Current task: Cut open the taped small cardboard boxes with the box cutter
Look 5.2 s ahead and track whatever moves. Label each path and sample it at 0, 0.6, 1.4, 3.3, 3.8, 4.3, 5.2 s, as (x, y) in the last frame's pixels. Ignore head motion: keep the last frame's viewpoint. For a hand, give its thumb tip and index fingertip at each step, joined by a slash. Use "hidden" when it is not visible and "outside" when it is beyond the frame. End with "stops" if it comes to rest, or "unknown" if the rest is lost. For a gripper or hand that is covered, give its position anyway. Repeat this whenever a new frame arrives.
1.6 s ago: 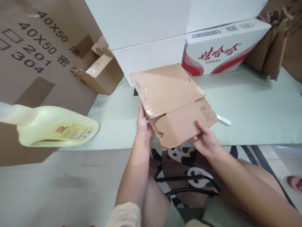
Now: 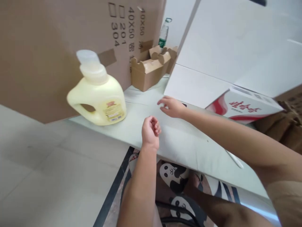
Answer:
small taped brown cardboard box: (147, 73) (149, 85) (203, 145) (219, 142) (196, 122) (187, 121) (192, 132)
slim white box cutter: (235, 160) (235, 160) (235, 160) (235, 160) (235, 160) (241, 142) (245, 146)
left hand: (153, 116)/(156, 121) (142, 106)/(143, 115) (206, 121)/(206, 114) unknown
right hand: (162, 109)/(158, 106) (155, 88)/(153, 85) (256, 170)/(252, 180) (284, 158)/(273, 137) (246, 142)/(239, 135) (248, 141)/(235, 140) (254, 151)/(240, 148)

